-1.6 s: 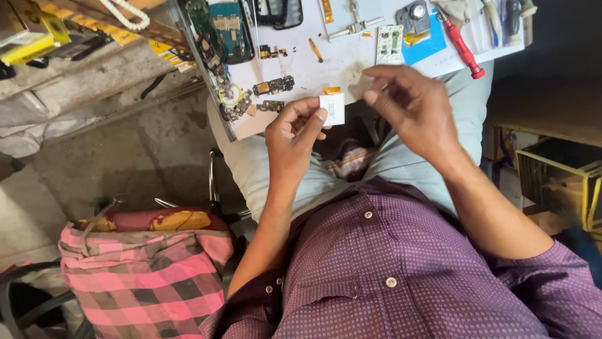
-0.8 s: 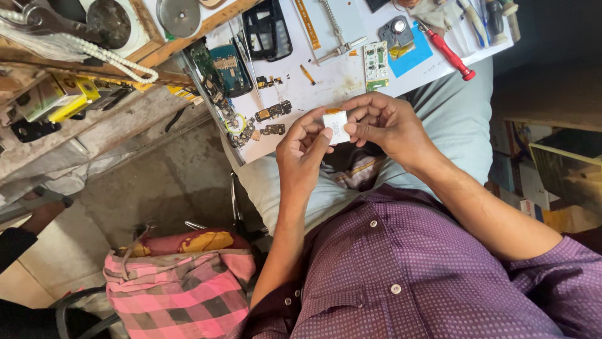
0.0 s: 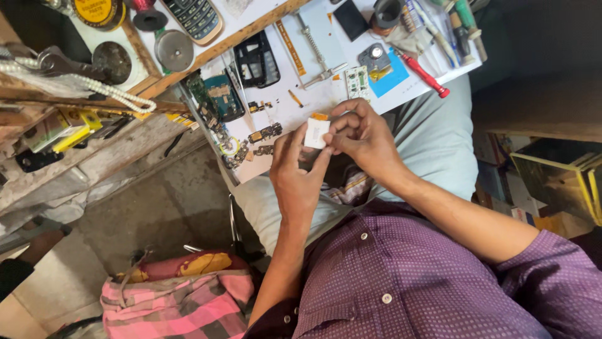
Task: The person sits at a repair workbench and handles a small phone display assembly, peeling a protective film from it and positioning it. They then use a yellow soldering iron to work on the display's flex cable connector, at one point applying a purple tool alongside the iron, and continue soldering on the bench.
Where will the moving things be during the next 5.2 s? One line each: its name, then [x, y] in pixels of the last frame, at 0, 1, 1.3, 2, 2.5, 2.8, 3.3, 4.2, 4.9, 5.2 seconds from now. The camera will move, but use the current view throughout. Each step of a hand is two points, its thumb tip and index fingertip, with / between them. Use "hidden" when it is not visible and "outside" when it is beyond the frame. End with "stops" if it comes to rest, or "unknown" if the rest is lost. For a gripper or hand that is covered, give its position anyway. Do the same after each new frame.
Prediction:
small phone display with orange flex cable: [317, 132] [308, 125] [308, 126] [301, 123] stops
left hand: [328, 149]/[305, 121] [319, 141]/[300, 127] [319, 141]/[300, 128] [302, 137]/[288, 129] [207, 126]/[205, 122] [183, 138]/[185, 138] [212, 131]/[206, 126] [226, 136]/[223, 139] [225, 146]/[217, 145] [230, 149]/[222, 149]
right hand: [329, 137]/[334, 114] [431, 66]/[437, 60] [425, 46]/[429, 34] [362, 81]/[372, 81] [372, 98]/[375, 94] [388, 93]/[392, 92] [368, 106]/[372, 105] [247, 141]/[234, 133] [236, 143]/[216, 137] [237, 146]/[222, 143]

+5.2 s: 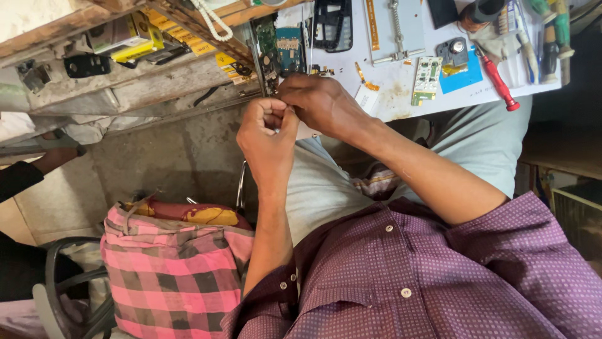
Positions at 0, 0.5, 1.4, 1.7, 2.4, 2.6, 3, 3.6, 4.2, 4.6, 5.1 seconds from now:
round metal flux tin: hidden hidden outside [271, 43] [299, 104] [304, 106] [304, 108] [307, 109] [306, 108] [298, 105] [291, 91]
thin metal pick tool: hidden [318, 63] [367, 22] [375, 36] [327, 100] [324, 102] [324, 105] [325, 107] [327, 104] hidden hidden
left hand: [290, 107]/[283, 104] [257, 31]/outside outside [291, 60]/[256, 23] [316, 115]/[289, 94] [320, 117]/[293, 96] [321, 120]/[295, 98] [322, 120]/[295, 100] [323, 121]/[294, 99] [317, 117]/[285, 97] [311, 104]/[273, 87]
right hand: [295, 107]/[283, 99] [314, 67]/[310, 60] [360, 30]/[364, 14] [372, 40]/[377, 35] [333, 106]/[330, 98] [332, 105]/[328, 98] [332, 110]/[328, 102] [333, 109]/[329, 103] [333, 105]/[329, 106] [361, 91]/[350, 93] [470, 90]/[467, 88]

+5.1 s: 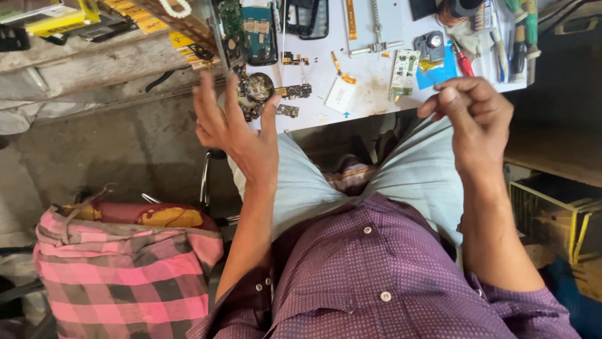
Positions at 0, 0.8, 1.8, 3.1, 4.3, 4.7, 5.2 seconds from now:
small phone display with orange flex cable: [340, 94] [350, 94] [347, 105] stops
thin metal pick tool: hidden [398, 100] [376, 106] [375, 110] [380, 100] [378, 103] [376, 103]
left hand: [282, 99]/[240, 80] [351, 111]/[341, 86] [343, 120]/[347, 94] stops
right hand: [443, 90]/[439, 88] [406, 107]/[409, 96] [389, 115]/[385, 102] [396, 115]/[383, 104] [403, 108]/[397, 96] [393, 108]/[390, 97] [392, 108]/[387, 98]

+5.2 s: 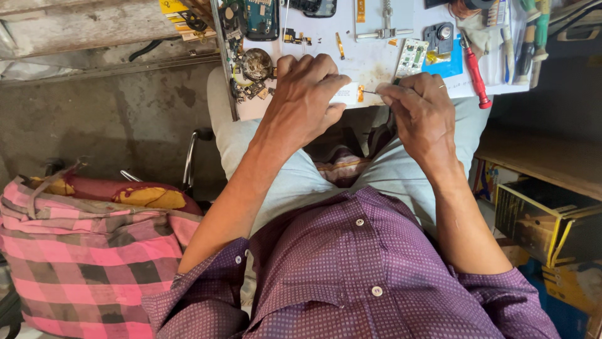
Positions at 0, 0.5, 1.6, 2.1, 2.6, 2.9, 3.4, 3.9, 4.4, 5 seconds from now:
small phone display with orange flex cable: [346, 93] [347, 96] [356, 75] [357, 77] [362, 81] [364, 82] [367, 85] [369, 87] [369, 89] [372, 91]
thin metal pick tool: [373, 92] [373, 95] [388, 79] [395, 75] [389, 83] [390, 82] [389, 85] [389, 88] stops
left hand: [340, 108]/[345, 81] [342, 112]/[348, 84] [355, 92]/[357, 55] [356, 77]/[352, 58] [362, 83]/[367, 61] [364, 84]/[366, 67] [366, 88]/[368, 74] [367, 90]/[370, 76] stops
right hand: [388, 99]/[384, 88] [388, 103]/[384, 92] [397, 89]/[400, 75] [404, 86]/[406, 73] [400, 95]/[402, 80] [401, 94]/[404, 79] [399, 96]/[402, 82] [395, 97]/[401, 83] [401, 96]/[405, 84] [400, 97]/[405, 85]

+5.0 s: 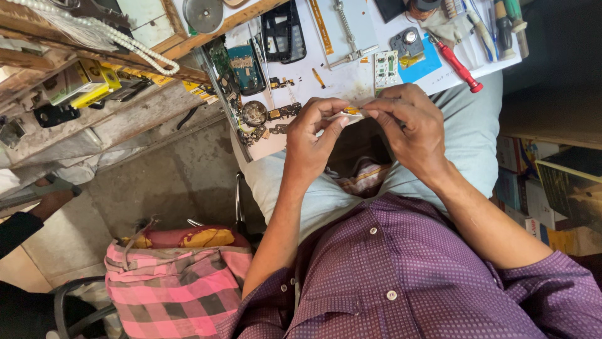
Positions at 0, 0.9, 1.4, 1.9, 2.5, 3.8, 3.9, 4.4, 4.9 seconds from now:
small phone display with orange flex cable: [345, 116] [345, 116] [347, 116] [346, 115] [346, 116] [345, 119] [344, 116] [331, 111] [336, 112]
left hand: [345, 117]/[344, 104] [346, 120]/[345, 107] [347, 120]/[347, 107] [345, 118]/[344, 105] [347, 119]/[345, 108] [344, 122]/[343, 109] [342, 119]/[339, 106] [329, 123]/[331, 117] [337, 125]/[339, 121]
right hand: [372, 114]/[370, 104] [373, 116]/[371, 106] [372, 117]/[371, 106] [375, 115]/[372, 105] [371, 120]/[370, 109] [374, 120]/[372, 109] [377, 118]/[374, 105] [379, 119]/[380, 107] [371, 127]/[371, 114]

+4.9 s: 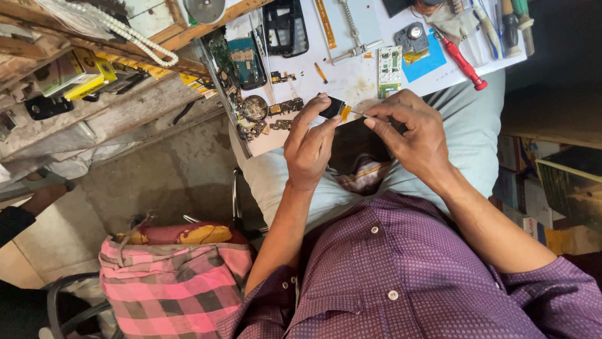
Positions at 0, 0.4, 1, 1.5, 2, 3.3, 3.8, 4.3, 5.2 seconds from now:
thin metal pick tool: [360, 114] [359, 114] [357, 115] [357, 118] [355, 120] [255, 95] [246, 97] [246, 100] [241, 99]
left hand: [335, 121]/[336, 116] [335, 119]/[337, 115] [331, 119]/[334, 115] [331, 119]/[333, 116] [331, 119]/[333, 114] [325, 113]/[319, 110] stops
right hand: [369, 123]/[369, 110] [367, 123]/[369, 110] [366, 124]/[365, 112] [366, 124]/[363, 113] [366, 127]/[363, 116] [269, 90]/[263, 90] [258, 94]/[251, 91] [257, 97]/[250, 94] [251, 96]/[244, 91]

